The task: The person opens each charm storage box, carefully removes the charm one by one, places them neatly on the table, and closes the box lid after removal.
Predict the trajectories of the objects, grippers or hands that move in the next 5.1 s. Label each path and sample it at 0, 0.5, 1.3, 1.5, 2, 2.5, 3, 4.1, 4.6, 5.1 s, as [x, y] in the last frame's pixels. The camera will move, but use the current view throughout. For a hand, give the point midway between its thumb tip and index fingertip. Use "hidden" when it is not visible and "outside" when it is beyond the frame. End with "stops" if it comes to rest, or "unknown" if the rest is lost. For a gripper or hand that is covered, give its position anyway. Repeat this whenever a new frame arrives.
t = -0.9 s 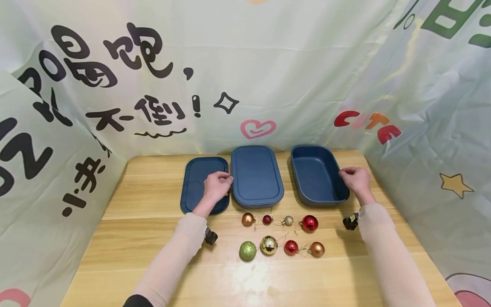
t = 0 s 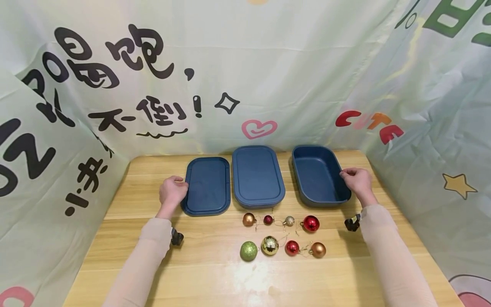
dark blue box lid: [206, 185] [207, 185] [206, 184] [205, 184] [205, 183] [208, 182] [211, 176] [234, 159] [262, 158] [285, 158]
left hand: [187, 182] [187, 187] [186, 184] [185, 182] [187, 180] [192, 175] [203, 168] [234, 145] [266, 144] [290, 143]

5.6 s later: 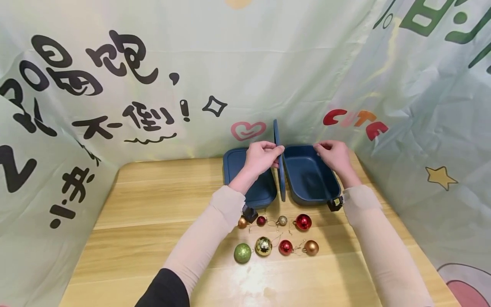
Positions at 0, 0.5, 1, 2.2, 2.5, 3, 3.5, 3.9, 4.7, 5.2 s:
dark blue box lid: [280, 160] [284, 163] [285, 165] [291, 160] [292, 159] [297, 159] [302, 163] [305, 165] [310, 167] [312, 170]
left hand: [286, 148] [290, 151] [292, 153] [288, 167] [289, 169] [278, 166] [280, 164] [284, 166] [293, 166] [298, 172]
right hand: [319, 145] [295, 137] [287, 139] [300, 136] [302, 134] [323, 137] [333, 146] [334, 152] [332, 156] [333, 158]

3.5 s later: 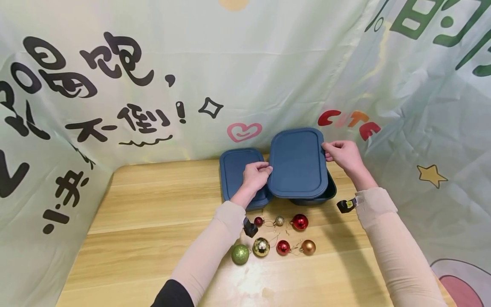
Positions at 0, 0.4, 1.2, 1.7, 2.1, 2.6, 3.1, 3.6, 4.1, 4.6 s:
dark blue box lid: [298, 163] [301, 166] [306, 167] [308, 170] [307, 173] stops
left hand: [276, 165] [280, 166] [289, 166] [295, 172] [296, 176] [294, 175] [292, 175] [293, 181] [292, 174] [292, 173]
right hand: [328, 146] [329, 152] [327, 156] [328, 158] stops

